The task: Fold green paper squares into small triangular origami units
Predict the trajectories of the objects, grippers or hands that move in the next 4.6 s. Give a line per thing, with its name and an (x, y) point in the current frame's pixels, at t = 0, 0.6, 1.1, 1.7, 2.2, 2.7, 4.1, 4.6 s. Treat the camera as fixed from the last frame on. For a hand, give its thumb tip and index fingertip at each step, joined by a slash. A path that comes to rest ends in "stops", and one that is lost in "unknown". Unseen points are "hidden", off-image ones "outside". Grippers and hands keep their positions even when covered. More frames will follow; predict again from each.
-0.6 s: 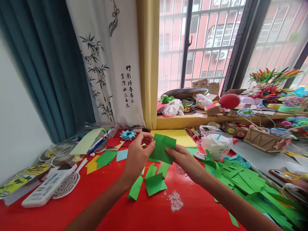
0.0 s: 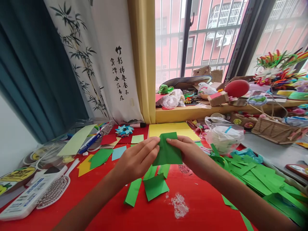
green paper square: (168, 150) (172, 158) (171, 160) (168, 161) (164, 164) (166, 161) (163, 164) (164, 166)
left hand: (154, 154)/(159, 150) (155, 163)/(164, 157) (156, 165)/(164, 159) (158, 150)/(157, 152) (158, 151)/(157, 157) (160, 150)/(156, 157) (155, 149)/(156, 151) (157, 151)/(155, 157)
right hand: (166, 139)/(162, 144) (166, 147)/(168, 153) (164, 149)/(164, 156) (164, 154)/(160, 151) (161, 159)/(155, 152) (162, 155)/(161, 161) (167, 151)/(154, 149) (166, 151)/(157, 150)

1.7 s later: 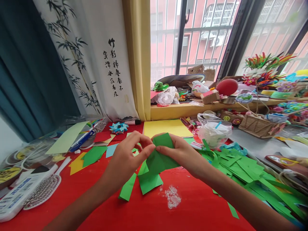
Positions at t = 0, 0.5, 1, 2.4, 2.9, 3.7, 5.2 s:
green paper square: (162, 155) (158, 158) (160, 155) (157, 158) (158, 159) (158, 131) (154, 137)
left hand: (152, 144)/(151, 146) (152, 145)/(151, 151) (154, 145)/(150, 151) (150, 144)/(150, 146) (151, 146)/(149, 151) (150, 141)/(149, 134) (152, 143)/(149, 145)
right hand: (157, 148)/(154, 145) (154, 153)/(149, 147) (156, 150)/(155, 155) (160, 146)/(148, 144) (160, 145)/(151, 145) (159, 137)/(159, 147) (149, 149)/(148, 158)

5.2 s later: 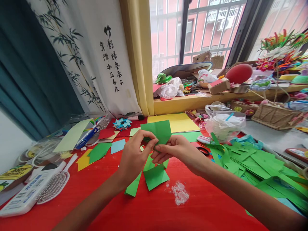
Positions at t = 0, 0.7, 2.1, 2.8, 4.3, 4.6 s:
green paper square: (158, 132) (157, 131) (160, 149) (162, 150) (158, 161) (159, 154)
left hand: (156, 139)/(153, 141) (155, 138)/(155, 135) (155, 143)/(161, 138) (154, 146)/(163, 142) (158, 141)/(156, 147) (157, 140)/(155, 147)
right hand: (153, 145)/(153, 155) (157, 144)/(155, 151) (161, 133)/(161, 142) (163, 133)/(163, 142) (156, 150)/(169, 154) (159, 142)/(173, 147)

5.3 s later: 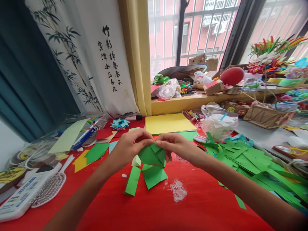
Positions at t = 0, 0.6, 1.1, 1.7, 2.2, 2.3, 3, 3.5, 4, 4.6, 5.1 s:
green paper square: (153, 155) (154, 133) (156, 134) (156, 139) (158, 143) (160, 144) (160, 146) (160, 145) (159, 153) (164, 142) (158, 138)
left hand: (153, 138)/(152, 142) (158, 141)/(157, 135) (159, 141)/(158, 136) (154, 134)/(152, 135) (153, 135)/(154, 131) (154, 135)/(155, 133) (155, 135)/(155, 137) (156, 138)/(156, 138) (158, 141)/(155, 144) (159, 142)/(157, 138) (155, 138)/(152, 136)
right hand: (155, 143)/(158, 150) (160, 134)/(159, 136) (160, 134)/(159, 139) (161, 134)/(163, 139) (164, 132)/(158, 128) (164, 132)/(158, 130) (162, 135)/(156, 131) (161, 136)/(159, 142) (158, 146)/(173, 151) (162, 136)/(174, 143) (161, 136)/(160, 141)

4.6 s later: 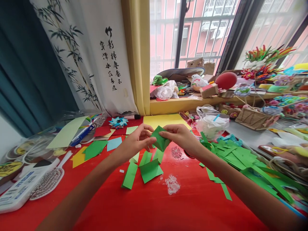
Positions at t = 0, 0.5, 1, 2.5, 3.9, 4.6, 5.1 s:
green paper square: (160, 139) (155, 134) (156, 136) (151, 136) (155, 132) (155, 130) (156, 133)
left hand: (156, 138)/(154, 134) (152, 135)/(150, 133) (152, 133)/(153, 132) (151, 135)/(151, 132) (150, 134)/(151, 135) (151, 133)/(150, 130) (153, 136)/(152, 134)
right hand: (159, 133)/(169, 140) (158, 132)/(157, 137) (161, 132)/(157, 132) (156, 131)/(156, 138) (157, 133)/(158, 141) (161, 130)/(163, 128) (159, 133)/(160, 131)

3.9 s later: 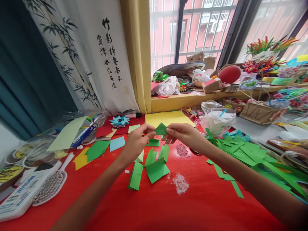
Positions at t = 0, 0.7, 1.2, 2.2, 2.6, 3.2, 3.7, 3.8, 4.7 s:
green paper square: (161, 130) (163, 128) (164, 131) (164, 131) (165, 131) (162, 132) (161, 131) (161, 130) (162, 138)
left hand: (157, 133)/(157, 133) (159, 132)/(157, 128) (161, 134)/(159, 132) (164, 134)/(162, 134) (164, 135)/(161, 134) (163, 135)/(159, 130) (161, 132)/(160, 137) (161, 132)/(160, 135) (161, 132)/(159, 139)
right hand: (164, 131)/(166, 139) (170, 127)/(172, 125) (168, 130)/(168, 128) (167, 132)/(165, 132) (167, 130)/(164, 125) (165, 130)/(164, 132) (165, 130)/(164, 133) (164, 131)/(165, 134) (163, 138)/(167, 144)

